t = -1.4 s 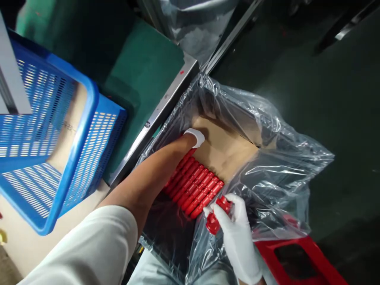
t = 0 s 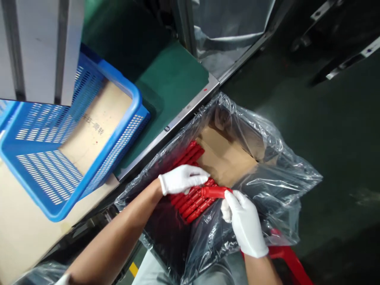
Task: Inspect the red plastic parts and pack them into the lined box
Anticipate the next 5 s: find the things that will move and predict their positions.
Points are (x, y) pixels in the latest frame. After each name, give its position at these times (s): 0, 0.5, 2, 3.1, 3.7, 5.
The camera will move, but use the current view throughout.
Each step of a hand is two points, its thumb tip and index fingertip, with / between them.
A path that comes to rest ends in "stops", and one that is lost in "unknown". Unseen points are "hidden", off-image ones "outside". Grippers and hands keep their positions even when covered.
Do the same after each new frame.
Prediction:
red plastic tube part: (216, 192) (196, 186) (159, 222) outside outside hidden
left hand: (210, 177)/(209, 177) (190, 189)/(193, 180) (160, 204)/(167, 206) outside outside unknown
right hand: (225, 189)/(225, 207) (203, 182)/(206, 199) (198, 150)/(203, 156) outside outside (17, 274)/(24, 268)

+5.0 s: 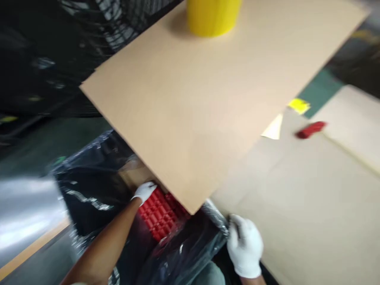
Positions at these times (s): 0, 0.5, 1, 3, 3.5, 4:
yellow printed label half: (299, 105) (299, 105) (299, 105) (299, 105) (300, 108) (305, 111)
yellow printed label half with QR code: hidden hidden hidden (312, 101) (314, 101) (324, 98)
right hand: (234, 222)/(232, 218) (242, 229)/(234, 229) outside (330, 254)/(339, 252) unknown

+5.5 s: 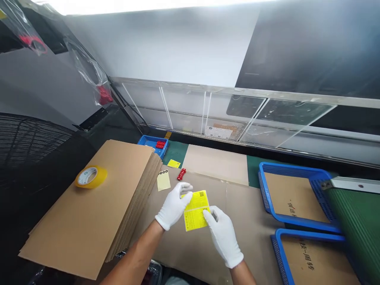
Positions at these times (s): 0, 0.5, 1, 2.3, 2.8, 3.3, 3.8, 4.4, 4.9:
yellow printed label half: (196, 219) (192, 242) (197, 263) outside (204, 271) (204, 270) (209, 251) (209, 246) (208, 248)
yellow printed label half with QR code: (196, 200) (207, 257) (217, 274) outside (224, 280) (224, 278) (225, 260) (225, 251) (224, 250)
left hand: (193, 194)/(191, 188) (208, 227)/(204, 232) (215, 245)/(208, 251) (229, 269)/(212, 271) (222, 248)/(207, 258) (220, 243)/(206, 253) (217, 241)/(216, 244) (212, 235)/(210, 240) (210, 239)/(211, 238)
right hand: (203, 209)/(202, 216) (210, 235)/(214, 247) (213, 251)/(221, 261) (223, 269)/outside (224, 266)/(228, 278) (223, 260)/(228, 275) (223, 255)/(225, 254) (223, 245)/(221, 245) (223, 245)/(220, 244)

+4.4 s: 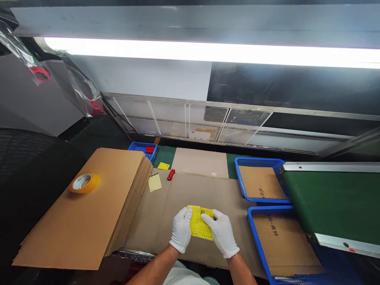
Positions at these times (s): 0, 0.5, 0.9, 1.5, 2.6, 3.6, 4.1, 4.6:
yellow printed label half: (194, 221) (192, 222) (190, 216) (164, 219) (167, 215) (168, 216) (169, 245) outside
yellow printed label half with QR code: (207, 224) (206, 223) (211, 218) (185, 192) (169, 166) stops
left hand: (193, 208)/(194, 216) (192, 209)/(195, 214) (186, 204)/(190, 209) (161, 213)/(164, 215) stops
right hand: (202, 214)/(202, 217) (202, 214)/(201, 217) (207, 209)/(207, 211) (180, 185)/(184, 188) (166, 165)/(168, 165) (168, 164)/(169, 164) unknown

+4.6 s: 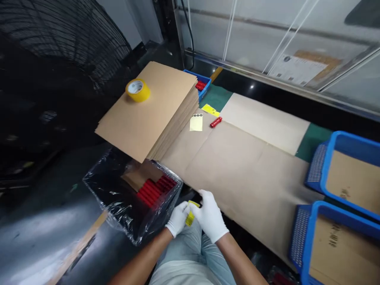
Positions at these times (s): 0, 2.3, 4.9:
yellow printed label half: (191, 214) (87, 207) (214, 144)
left hand: (193, 207)/(192, 213) (86, 184)/(91, 185) (194, 190)/(199, 184)
right hand: (190, 207)/(190, 200) (81, 205)/(94, 206) (216, 138)/(214, 150)

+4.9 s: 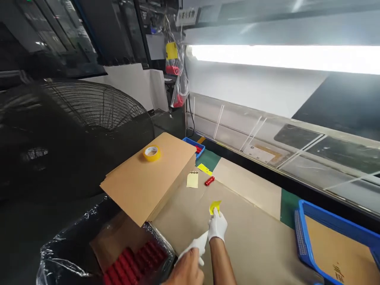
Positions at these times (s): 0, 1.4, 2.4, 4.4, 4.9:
yellow printed label half: (214, 207) (222, 208) (241, 274) hidden (197, 206)
pale yellow sticker sheet: (192, 180) (201, 177) outside hidden (187, 191)
left hand: (196, 267)/(200, 257) (203, 173)/(203, 172) (240, 250)/(245, 250) unknown
right hand: (215, 202)/(214, 214) (227, 207)/(223, 211) (252, 278)/(247, 276) unknown

